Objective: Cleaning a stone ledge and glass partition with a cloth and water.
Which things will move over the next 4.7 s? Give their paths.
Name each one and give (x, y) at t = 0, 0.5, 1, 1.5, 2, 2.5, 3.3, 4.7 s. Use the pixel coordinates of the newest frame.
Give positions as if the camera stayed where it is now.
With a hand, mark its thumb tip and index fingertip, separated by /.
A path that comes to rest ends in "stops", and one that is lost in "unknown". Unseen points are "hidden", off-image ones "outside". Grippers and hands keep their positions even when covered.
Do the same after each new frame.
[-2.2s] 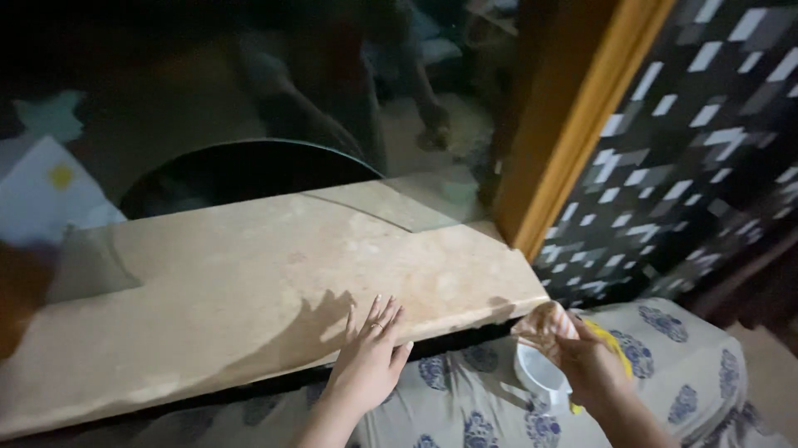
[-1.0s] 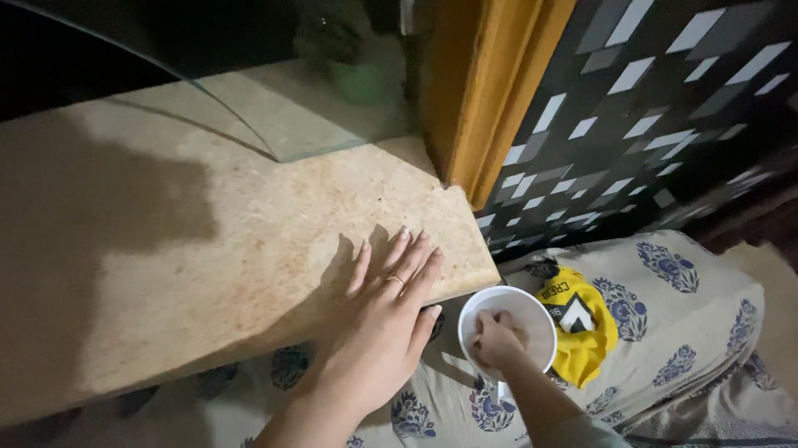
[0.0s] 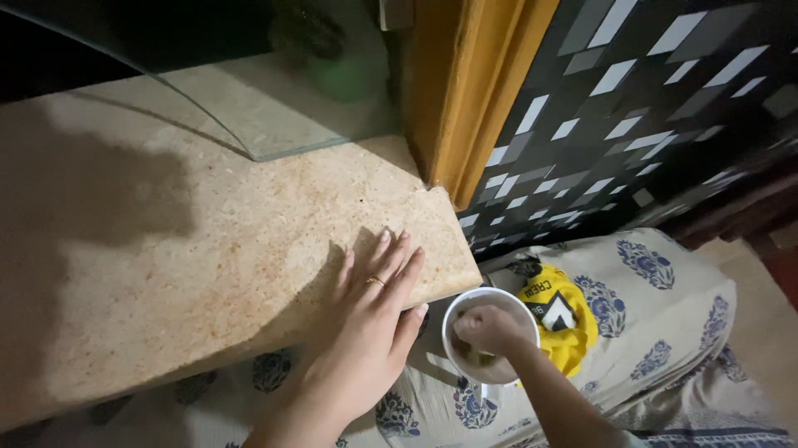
orange and white striped cloth: (474, 341) (477, 332) (477, 316) (485, 315) (493, 325) (542, 281) outside (508, 24)
left hand: (422, 308)/(414, 249) (427, 311)/(421, 253) (426, 313)/(418, 253) (425, 302)/(417, 239) (393, 297)/(387, 219) (396, 237)/(398, 98) (379, 66)/outside (405, 54)/outside
right hand: (472, 339)/(468, 335) (470, 317)/(465, 317) (457, 311)/(478, 325) (468, 306)/(469, 309) (484, 317)/(481, 318) (554, 289)/(533, 267) outside (512, 90)/(495, 17)

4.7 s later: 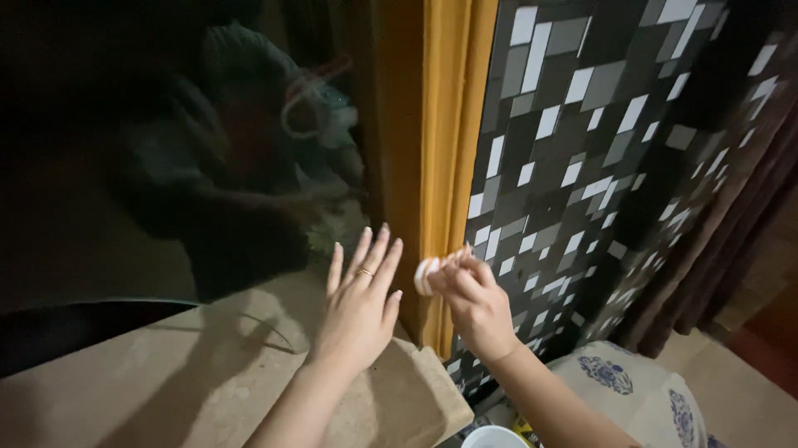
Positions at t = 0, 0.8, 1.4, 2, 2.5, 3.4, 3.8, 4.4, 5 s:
orange and white striped cloth: (439, 271) (433, 347) (446, 366) (450, 338) (448, 296) (430, 259) (420, 170) (451, 120) outside
left hand: (397, 293)/(396, 238) (407, 342)/(412, 291) (409, 356)/(406, 298) (414, 339)/(407, 285) (417, 317)/(409, 258) (387, 306)/(362, 236) (385, 257)/(358, 168) (401, 182)/(384, 76) (372, 2)/outside
right hand: (449, 296)/(433, 272) (447, 366)/(433, 345) (442, 368)/(445, 360) (463, 346)/(459, 334) (443, 323)/(438, 303) (448, 303)/(414, 271) (436, 228)/(410, 184) (427, 188)/(425, 134) outside

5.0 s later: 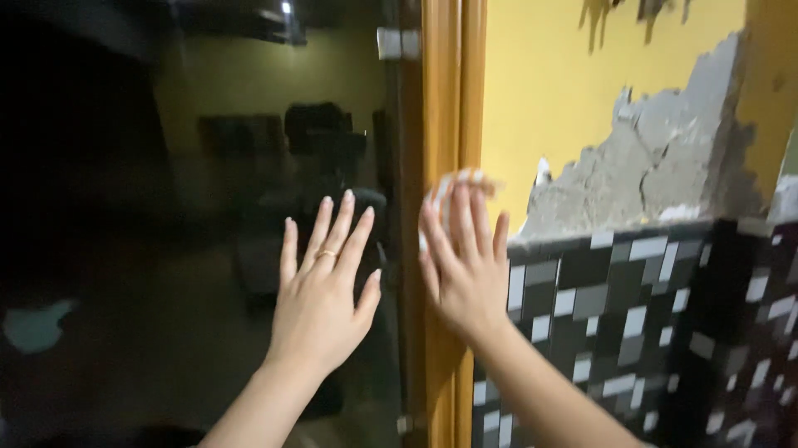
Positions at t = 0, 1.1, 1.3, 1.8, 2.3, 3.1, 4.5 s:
orange and white striped cloth: (454, 194) (446, 120) (444, 73) outside outside outside outside
left hand: (376, 276)/(366, 210) (353, 161)/(346, 87) (338, 151)/(328, 76) (322, 116)/(309, 41) (289, 81)/outside (286, 40)/outside outside
right hand: (424, 250)/(430, 203) (414, 189)/(420, 129) (410, 140)/(430, 70) (404, 52)/outside (405, 35)/outside (401, 41)/outside outside

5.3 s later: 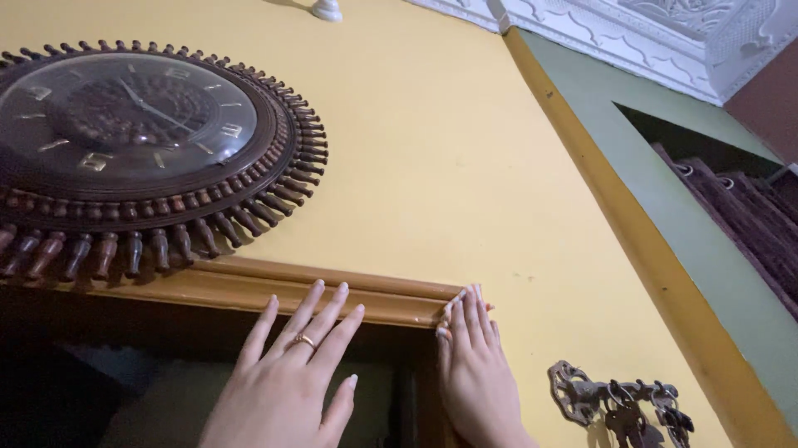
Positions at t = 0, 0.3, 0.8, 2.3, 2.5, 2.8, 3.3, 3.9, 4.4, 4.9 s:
orange and white striped cloth: (461, 304) (448, 296) (424, 296) (375, 284) (422, 293) (446, 325) (455, 414) outside outside outside
left hand: (354, 375)/(352, 307) (348, 380)/(345, 309) (320, 397)/(319, 325) outside/(277, 365) outside/(328, 365) outside/(360, 397) outside outside outside outside
right hand: (443, 334)/(459, 298) (430, 314)/(452, 284) (425, 332)/(415, 287) (392, 324)/(364, 280) (435, 342)/(416, 286) (446, 390)/(445, 311) outside/(438, 435) outside outside outside

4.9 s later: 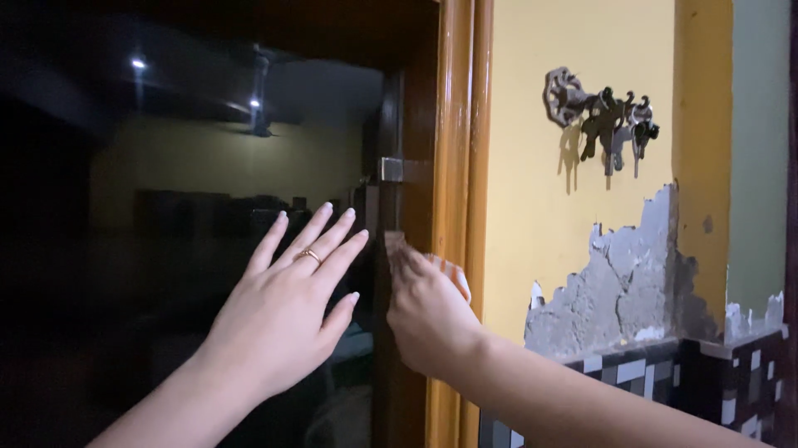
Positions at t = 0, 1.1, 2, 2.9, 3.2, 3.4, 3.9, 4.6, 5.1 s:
orange and white striped cloth: (421, 259) (431, 351) outside outside outside outside outside outside outside
left hand: (352, 297)/(357, 235) outside/(353, 366) outside outside outside outside outside outside outside
right hand: (408, 329)/(417, 286) (409, 440)/(417, 385) outside outside outside outside outside outside outside

